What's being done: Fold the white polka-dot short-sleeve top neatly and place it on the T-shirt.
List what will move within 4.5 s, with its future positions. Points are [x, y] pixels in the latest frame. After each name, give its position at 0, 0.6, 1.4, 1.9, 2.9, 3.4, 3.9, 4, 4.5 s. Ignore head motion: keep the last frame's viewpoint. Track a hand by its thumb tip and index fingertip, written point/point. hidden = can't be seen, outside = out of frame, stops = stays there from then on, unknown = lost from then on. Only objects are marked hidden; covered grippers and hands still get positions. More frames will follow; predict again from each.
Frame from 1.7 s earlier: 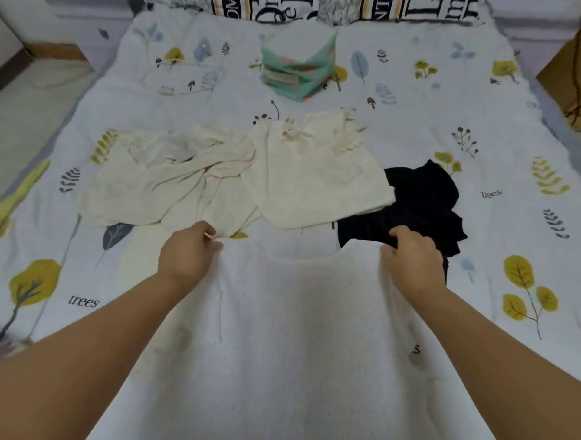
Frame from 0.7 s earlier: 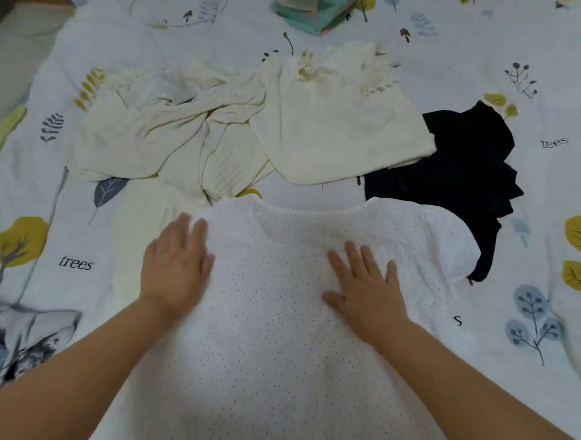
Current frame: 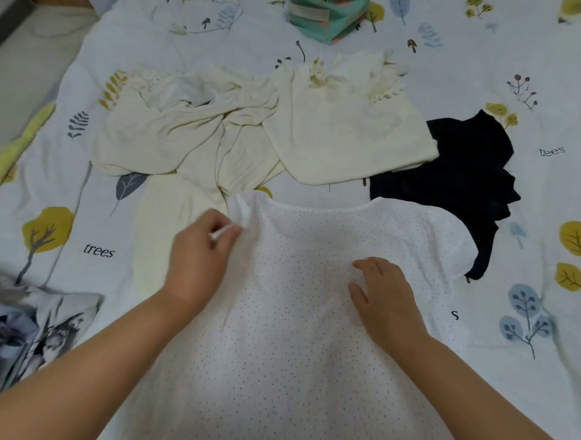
white polka-dot short-sleeve top: [300, 331] [309, 331] [298, 340] [335, 340] [332, 341] [308, 333] [309, 316] stops
left hand: [237, 223]/[235, 236] [257, 269]/[224, 278] [253, 285]/[241, 260] [290, 261]/[292, 252] [328, 241]/[331, 236] [257, 225]/[239, 210] [235, 189]/[237, 205] [235, 185]/[232, 188] [281, 238]/[274, 209]
right hand: [351, 276]/[353, 254] [291, 223]/[295, 218] [252, 254]/[257, 222] [459, 254]/[482, 226] [387, 254]/[390, 248] [386, 245]/[391, 248] [399, 202]/[396, 211] [393, 198]/[402, 181] [342, 244]/[356, 214]

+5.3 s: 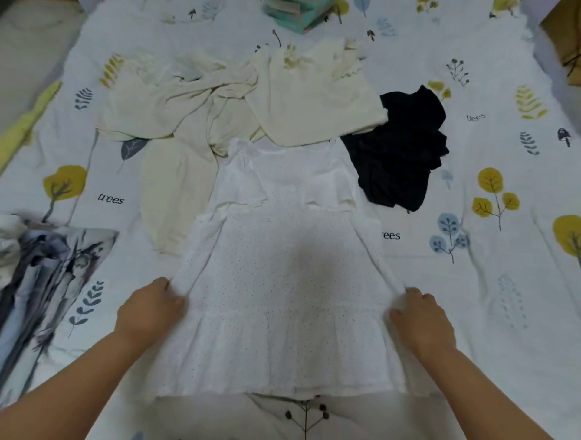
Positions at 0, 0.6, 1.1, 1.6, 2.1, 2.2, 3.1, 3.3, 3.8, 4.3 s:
white polka-dot short-sleeve top: [289, 272] [284, 273] [284, 274] [290, 273] [279, 215] [283, 198] [289, 187] [291, 228] [295, 241] [293, 242]
left hand: [179, 294]/[168, 301] [262, 326]/[271, 315] [243, 331]/[243, 285] [179, 366]/[246, 333] [227, 205]/[239, 212] [225, 172]/[238, 174] [239, 199]/[228, 199] [235, 238]/[234, 226] [230, 195]/[231, 206] [263, 229]/[255, 206]
right hand: [398, 310]/[405, 291] [302, 348]/[297, 314] [316, 318]/[322, 279] [389, 368]/[333, 338] [344, 215]/[330, 227] [335, 183]/[326, 188] [336, 195]/[345, 197] [349, 231]/[352, 241] [363, 198]/[364, 207] [317, 229]/[331, 203]

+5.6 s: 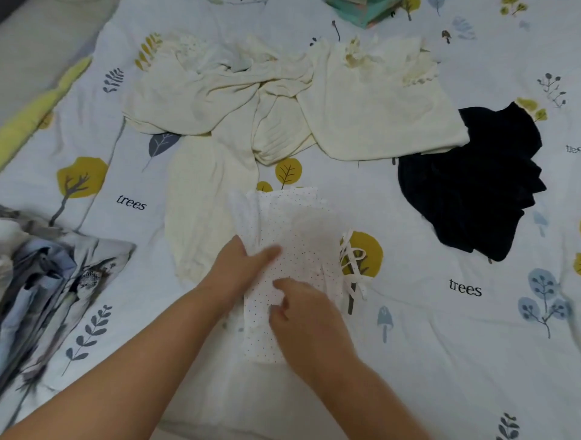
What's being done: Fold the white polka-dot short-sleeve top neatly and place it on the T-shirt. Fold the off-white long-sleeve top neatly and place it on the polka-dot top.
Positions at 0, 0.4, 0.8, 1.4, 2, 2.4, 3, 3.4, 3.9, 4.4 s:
white polka-dot short-sleeve top: [292, 268] [294, 275] [294, 281] [276, 281] outside outside outside outside outside outside
left hand: [279, 238]/[273, 242] [283, 257]/[251, 230] [292, 275]/[283, 228] [240, 312]/[167, 155] unknown
right hand: [274, 292]/[271, 266] [334, 273]/[353, 248] [313, 280]/[325, 246] [327, 317]/[334, 201] unknown

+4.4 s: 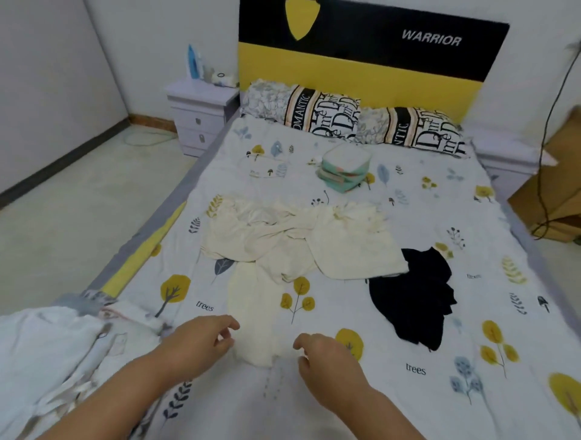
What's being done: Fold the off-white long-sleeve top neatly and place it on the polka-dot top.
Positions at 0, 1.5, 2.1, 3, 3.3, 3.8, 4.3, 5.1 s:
off-white long-sleeve top: [259, 234] [271, 257] [349, 237] [395, 227] [393, 217] [412, 347] [532, 435] outside
left hand: [236, 331]/[244, 319] [283, 280]/[291, 271] [338, 181]/[341, 154] outside outside [229, 11]/[157, 9] outside unknown
right hand: [302, 346]/[290, 333] [292, 246]/[284, 254] [383, 173]/[344, 163] outside unknown

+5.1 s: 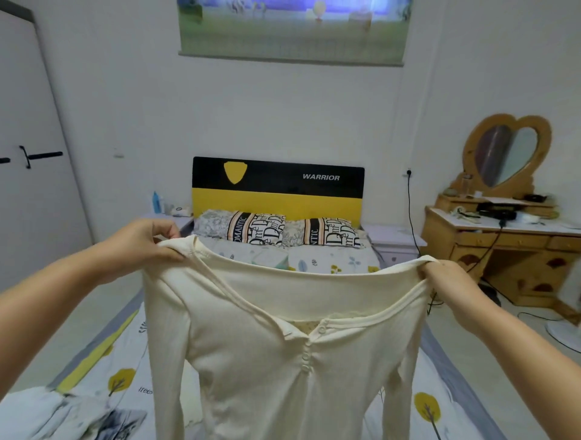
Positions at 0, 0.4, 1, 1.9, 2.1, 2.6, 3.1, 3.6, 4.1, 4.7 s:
off-white long-sleeve top: [290, 363] [279, 358] [266, 350] [257, 408] [258, 417] [256, 432] [257, 435] [259, 418] [268, 432] [266, 426]
left hand: [187, 256]/[178, 252] [123, 218]/[136, 226] [156, 209]/[164, 218] [218, 331]/[220, 330] [224, 340]/[219, 328] [240, 407]/[237, 400] [177, 420]/[172, 422] [243, 390]/[249, 393] [232, 386]/[239, 376] [222, 389]/[210, 376]
right hand: [421, 268]/[414, 279] [431, 288]/[392, 276] [384, 254]/[382, 250] [318, 345]/[314, 347] [307, 356]/[313, 345] [271, 418]/[281, 412] [243, 437]/[250, 422] [234, 426]/[250, 415] outside outside

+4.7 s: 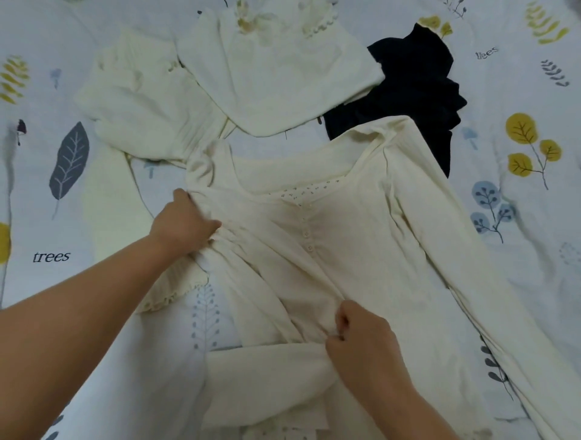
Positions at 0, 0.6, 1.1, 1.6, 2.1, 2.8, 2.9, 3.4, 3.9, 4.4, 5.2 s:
off-white long-sleeve top: [331, 277] [340, 283] [342, 291] [333, 286] [336, 287] [327, 302] [327, 303] [322, 320] [327, 305] [367, 337] [327, 317]
left hand: [217, 220]/[182, 202] [254, 258]/[235, 239] [206, 255]/[204, 252] [219, 176]/[219, 175] [271, 252]/[260, 233] outside [209, 432]/outside [196, 430]/outside [368, 337]/[361, 317] [426, 297]/[444, 339] [320, 341]/[330, 344]
right hand: [336, 329]/[338, 331] [316, 331]/[306, 322] [422, 350]/[448, 394] [434, 372]/[435, 363] [381, 334]/[378, 311] [393, 385]/[389, 352] [401, 381]/[401, 345] [446, 368]/[441, 346] [529, 343]/[544, 359] [438, 344]/[452, 363] [455, 379]/[502, 408]

